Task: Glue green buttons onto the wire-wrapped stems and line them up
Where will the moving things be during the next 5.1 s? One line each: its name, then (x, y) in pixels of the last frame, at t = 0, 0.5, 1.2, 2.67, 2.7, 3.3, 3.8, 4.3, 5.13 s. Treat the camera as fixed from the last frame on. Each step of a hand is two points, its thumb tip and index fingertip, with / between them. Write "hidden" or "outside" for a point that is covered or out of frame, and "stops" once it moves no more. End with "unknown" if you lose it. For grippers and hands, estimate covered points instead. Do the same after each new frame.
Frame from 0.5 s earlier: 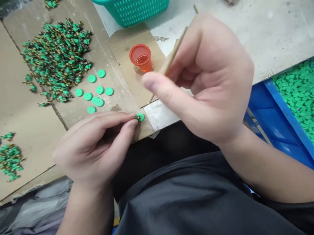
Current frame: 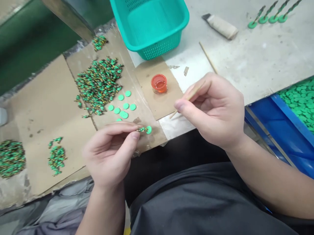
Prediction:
pointed wooden stick: (189, 97) (185, 104) (182, 107) (179, 110) (180, 109) (180, 100) (169, 113) (139, 113) (122, 114)
green, black and yellow stem piece: (142, 130) (120, 143) (90, 169) (64, 196) (70, 191) (120, 148) (135, 135) (137, 133) (138, 130)
round green button: (149, 130) (132, 145) (98, 180) (71, 211) (77, 206) (125, 149) (138, 133) stops
left hand: (139, 131)/(136, 129) (119, 142)/(115, 143) (93, 164)/(88, 168) (64, 187)/(67, 180) (65, 184)/(70, 178) unknown
right hand: (175, 102)/(189, 108) (174, 107)/(186, 111) (172, 109)/(181, 114) (170, 110)/(181, 115) (170, 110)/(181, 114) (157, 116)/(180, 109) (159, 118)/(167, 121) (137, 119)/(135, 123) (122, 124)/(136, 124)

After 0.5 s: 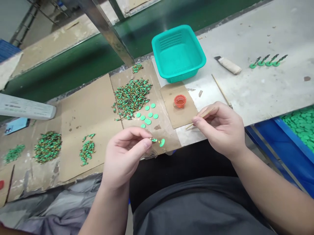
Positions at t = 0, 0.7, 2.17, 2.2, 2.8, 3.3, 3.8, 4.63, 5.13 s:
pointed wooden stick: (201, 117) (199, 120) (196, 121) (197, 121) (198, 115) (190, 123) (166, 121) (156, 120) (157, 121)
green, black and yellow stem piece: (154, 140) (142, 151) (134, 162) (136, 161) (151, 144) (158, 138) (159, 136) (159, 134) hidden
round green button: (162, 142) (146, 160) (138, 172) (140, 170) (154, 146) (160, 136) (161, 136) (161, 136) hidden
left hand: (155, 139)/(150, 140) (146, 148)/(139, 151) (137, 156)/(134, 154) (138, 155)/(134, 154) unknown
right hand: (193, 119)/(201, 123) (191, 120)/(198, 125) (189, 121)/(197, 125) (189, 121)/(197, 125) (182, 124)/(196, 121) (183, 126)/(187, 128) (164, 125)/(162, 128) (153, 127)/(164, 128) (154, 128)/(164, 132)

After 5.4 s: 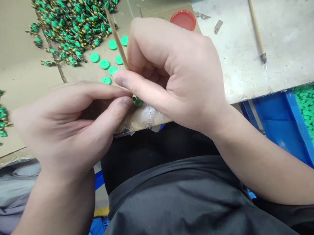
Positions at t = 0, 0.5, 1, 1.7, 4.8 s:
pointed wooden stick: (121, 51) (113, 66) (99, 83) (193, 29) hidden
green, black and yellow stem piece: hidden hidden hidden (132, 99) outside
round green button: hidden hidden hidden (138, 101) outside
right hand: (110, 70)/(141, 84) (113, 81)/(140, 95) (105, 87)/(132, 106) (162, 49)/(192, 75) unknown

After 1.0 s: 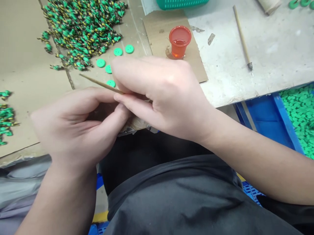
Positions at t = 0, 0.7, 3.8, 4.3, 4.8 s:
pointed wooden stick: (108, 87) (187, 46) hidden (149, 64) hidden
green, black and yellow stem piece: hidden (134, 100) outside outside hidden
round green button: hidden (140, 103) outside outside hidden
left hand: (126, 106)/(126, 99) (129, 99)/(125, 94) outside unknown
right hand: (113, 90)/(135, 107) (163, 60)/(188, 81) unknown

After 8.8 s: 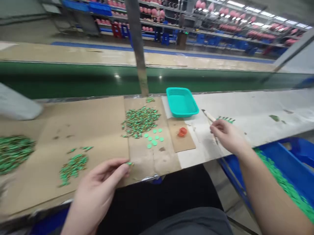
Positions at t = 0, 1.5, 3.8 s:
pointed wooden stick: (212, 124) (192, 129) (192, 129)
green, black and yellow stem piece: (130, 164) (110, 180) (151, 164)
left hand: (127, 165)/(124, 163) (104, 182)/(108, 179) (157, 164)/(155, 167)
right hand: (204, 126)/(206, 127) (151, 147)/(150, 152) (208, 130)/(208, 133)

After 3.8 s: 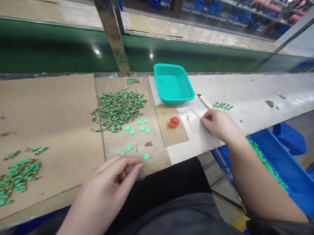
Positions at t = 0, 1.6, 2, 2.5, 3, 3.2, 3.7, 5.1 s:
bamboo-handled glue brush: (202, 119) (185, 100) (187, 131) (171, 139) (169, 140) (171, 139) (171, 139) (198, 120)
green, black and yellow stem piece: (132, 168) (146, 158) (148, 158) (151, 156) (151, 156) (152, 156) (151, 156) hidden
left hand: (139, 168)/(138, 169) (150, 160)/(151, 155) (151, 158)/(153, 154) stops
right hand: (203, 120)/(203, 123) (177, 110)/(180, 114) (170, 139)/(171, 142) (159, 146)/(159, 152) (156, 148)/(157, 155) (159, 145)/(159, 154) (158, 149)/(158, 151) (189, 118)/(188, 120)

